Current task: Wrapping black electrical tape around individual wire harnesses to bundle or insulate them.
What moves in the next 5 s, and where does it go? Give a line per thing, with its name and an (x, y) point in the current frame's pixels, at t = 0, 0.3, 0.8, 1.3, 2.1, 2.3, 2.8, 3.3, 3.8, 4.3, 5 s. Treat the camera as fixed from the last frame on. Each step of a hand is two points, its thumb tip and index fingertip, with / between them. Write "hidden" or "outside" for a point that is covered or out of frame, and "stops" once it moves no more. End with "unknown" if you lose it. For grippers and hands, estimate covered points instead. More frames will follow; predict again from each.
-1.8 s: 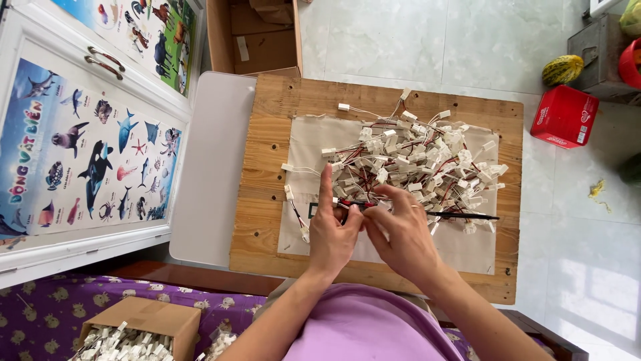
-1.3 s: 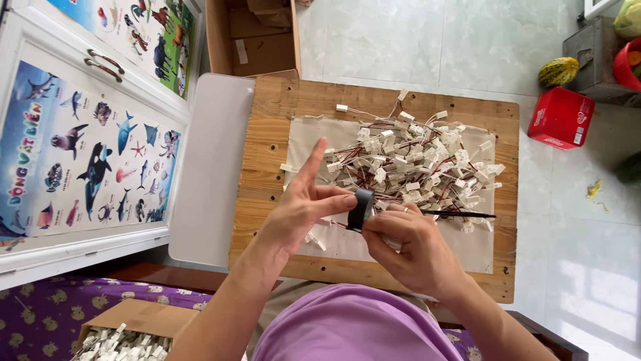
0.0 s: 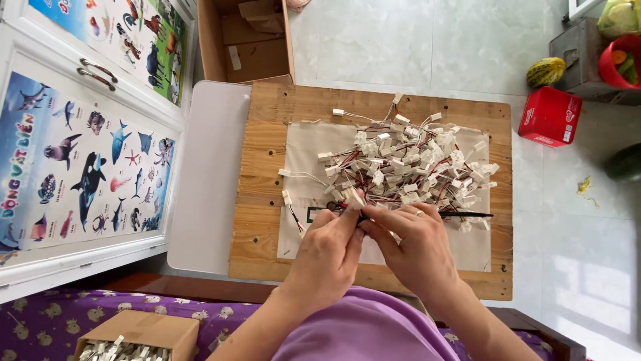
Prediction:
black electrical tape roll: (359, 225) (363, 235) (326, 207) (273, 207) (301, 190) (305, 194) (346, 227) (357, 214) (352, 218) (381, 240) (377, 232)
wire harness with white connectors: (365, 217) (366, 230) (349, 234) (301, 232) (298, 224) (297, 222) (295, 216) stops
wire harness with white connectors: hidden hidden hidden hidden (361, 184) (357, 204) (359, 206) (362, 207) (363, 218) (384, 212) (380, 209)
left hand: (363, 234)/(364, 211) (361, 233)/(364, 231) (344, 214)/(333, 197) (297, 204)/(275, 194) (323, 191)/(307, 183) (327, 196)/(311, 185) (347, 235)/(318, 181) (360, 212)/(324, 167) (327, 196)/(315, 155) (377, 255)/(328, 170) (374, 262)/(349, 207)
right hand: (369, 229)/(367, 209) (373, 229)/(370, 222) (354, 241)/(346, 242) (351, 170)/(342, 160) (356, 211)/(360, 210) (362, 212)/(362, 209) (370, 219)/(370, 213) (368, 225)/(367, 222) (373, 233)/(368, 228) (399, 209)/(388, 208) (396, 217)/(383, 217)

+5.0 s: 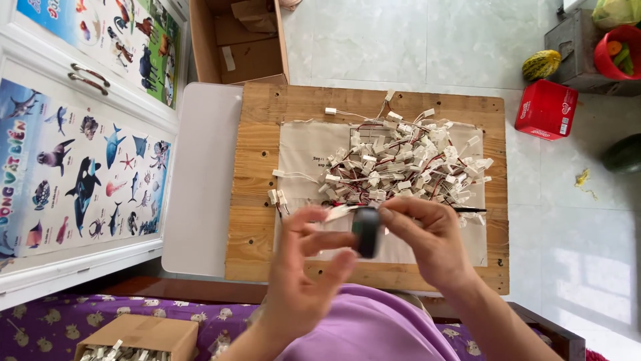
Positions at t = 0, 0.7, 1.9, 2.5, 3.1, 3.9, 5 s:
black electrical tape roll: (366, 232) (347, 233) (278, 208) (312, 174) (293, 206) (346, 211) (362, 211)
wire harness with white connectors: (371, 209) (353, 215) (318, 228) hidden hidden (290, 218) (290, 218)
wire harness with white connectors: hidden hidden hidden (341, 175) (345, 205) (351, 206) (369, 226)
left hand: (364, 262)/(336, 208) (346, 235)/(327, 193) (305, 210)/(283, 194) (338, 179)/(317, 167) (312, 214)/(300, 198) (349, 205)/(311, 169) (347, 207)/(319, 144)
right hand: (386, 216)/(374, 217) (355, 222)/(353, 216) (346, 211)/(334, 208) (351, 189)/(346, 181) (359, 212)/(361, 207) (359, 223)/(351, 213) (369, 239)/(366, 238)

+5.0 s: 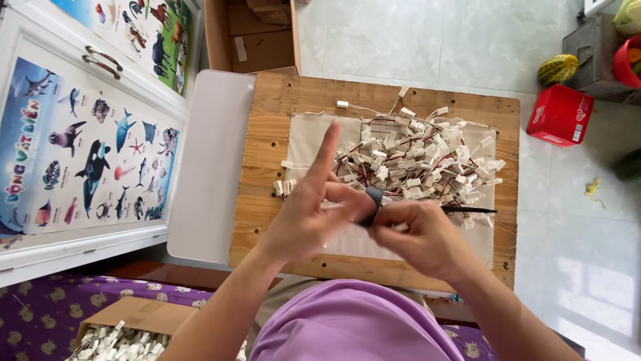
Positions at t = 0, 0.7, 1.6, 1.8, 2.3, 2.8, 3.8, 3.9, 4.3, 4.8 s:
black electrical tape roll: (370, 207) (357, 221) (291, 195) (269, 203) (303, 164) (301, 190) (358, 210) (354, 209) (378, 223) (365, 226)
wire harness with white connectors: (375, 223) (360, 207) (318, 211) (298, 223) hidden hidden hidden hidden hidden hidden
wire harness with white connectors: hidden hidden hidden hidden (331, 163) (350, 202) (359, 207) (361, 219) (384, 198) (379, 210)
left hand: (354, 202)/(329, 137) (358, 216)/(360, 192) (309, 200)/(295, 184) (291, 201)/(276, 192) (324, 165)/(313, 160) (325, 199)/(313, 181) (349, 197)/(317, 158) (349, 193)/(320, 146) (375, 242)/(321, 156) (365, 257)/(331, 197)
right hand: (374, 235)/(370, 234) (363, 214)/(358, 201) (328, 217)/(320, 218) (344, 161)/(331, 153) (344, 174)/(337, 165) (364, 211)/(365, 204) (373, 218)/(367, 209) (374, 225)/(367, 219) (391, 210)/(383, 205) (394, 215)/(383, 212)

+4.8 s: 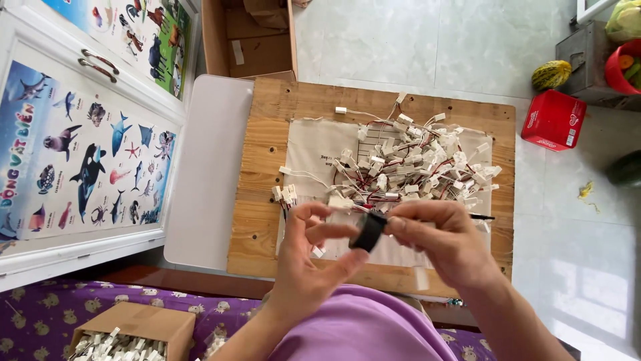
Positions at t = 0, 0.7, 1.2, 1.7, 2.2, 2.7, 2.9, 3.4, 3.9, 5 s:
black electrical tape roll: (368, 233) (357, 228) (324, 197) (291, 201) (282, 191) (322, 157) (316, 148) (312, 193) (352, 222) (359, 213)
wire harness with white connectors: (381, 216) (365, 221) (350, 228) (322, 221) hidden hidden hidden hidden hidden hidden
wire harness with white connectors: hidden hidden hidden hidden hidden (347, 161) (357, 167) (350, 198) (358, 207) (365, 200)
left hand: (367, 264)/(334, 203) (360, 224)/(362, 216) (330, 208)/(328, 191) (313, 206)/(303, 190) (302, 188)/(286, 181) (343, 156)/(328, 150) (345, 146)/(328, 139) (332, 193)/(322, 186) (353, 228)/(320, 172) (336, 195)/(317, 164)
right hand: (396, 222)/(385, 218) (372, 222)/(366, 210) (356, 227)/(347, 226) (347, 210)/(336, 206) (339, 186)/(355, 183) (352, 176)/(350, 163) (371, 189)/(365, 162) (355, 209)/(358, 203) (366, 216)/(364, 211) (373, 215)/(368, 209)

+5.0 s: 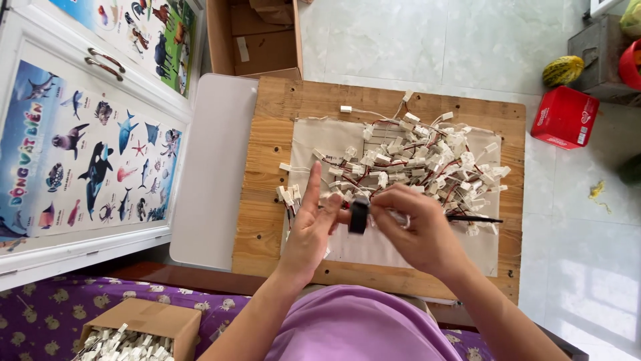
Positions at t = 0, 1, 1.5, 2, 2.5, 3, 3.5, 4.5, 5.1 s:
black electrical tape roll: (359, 215) (388, 217) (367, 208) (341, 216) (318, 224) (303, 194) (277, 206) (312, 148) (302, 193)
wire harness with white connectors: (365, 202) (397, 221) (371, 216) (369, 205) (370, 198) (335, 217) (301, 229) hidden hidden
wire harness with white connectors: hidden hidden hidden hidden hidden hidden (416, 129) (411, 138) (343, 207)
left hand: (335, 196)/(316, 165) (374, 232)/(334, 133) (372, 230)/(334, 165) (364, 217)/(359, 207) (324, 211)/(333, 213) (322, 200)/(307, 177) (295, 205)/(273, 190) (314, 158)/(309, 156) (301, 204)/(291, 170)
right hand: (372, 216)/(368, 211) (390, 224)/(382, 220) (379, 220)/(385, 196) (375, 209)/(375, 201) (377, 203)/(369, 195) (337, 227)/(327, 227) (415, 138)/(405, 126) (417, 141)/(412, 135) (346, 210)/(345, 207)

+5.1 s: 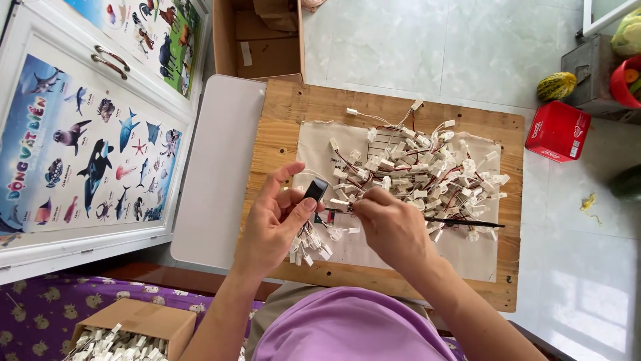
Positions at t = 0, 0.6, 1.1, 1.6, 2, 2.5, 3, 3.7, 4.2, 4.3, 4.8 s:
black electrical tape roll: (314, 192) (357, 232) (353, 233) (352, 228) (363, 220) (362, 225) (369, 217) (364, 249) (375, 216) (375, 208) (394, 214)
wire harness with white connectors: (353, 208) (368, 215) (364, 217) (360, 213) (364, 211) (365, 210) (371, 238) (375, 237) (378, 220) (376, 231) (388, 235)
left hand: (313, 202)/(305, 168) (357, 244)/(326, 189) (362, 240)/(336, 193) (349, 238)/(300, 191) (363, 226)/(313, 182) (364, 210)/(326, 186) (363, 205)/(341, 153) (324, 167)/(327, 124) (370, 245)/(368, 220) (372, 236)/(375, 216) (323, 181)/(390, 206)
right hand: (356, 210)/(355, 208) (368, 226)/(368, 222) (368, 235)/(369, 231) (372, 221)/(378, 221) (375, 224)/(379, 223) (375, 230)/(377, 221) (381, 251)/(384, 252) (390, 247)/(385, 248) (397, 233)/(388, 231) (394, 242)/(387, 245) (398, 250)/(394, 251)

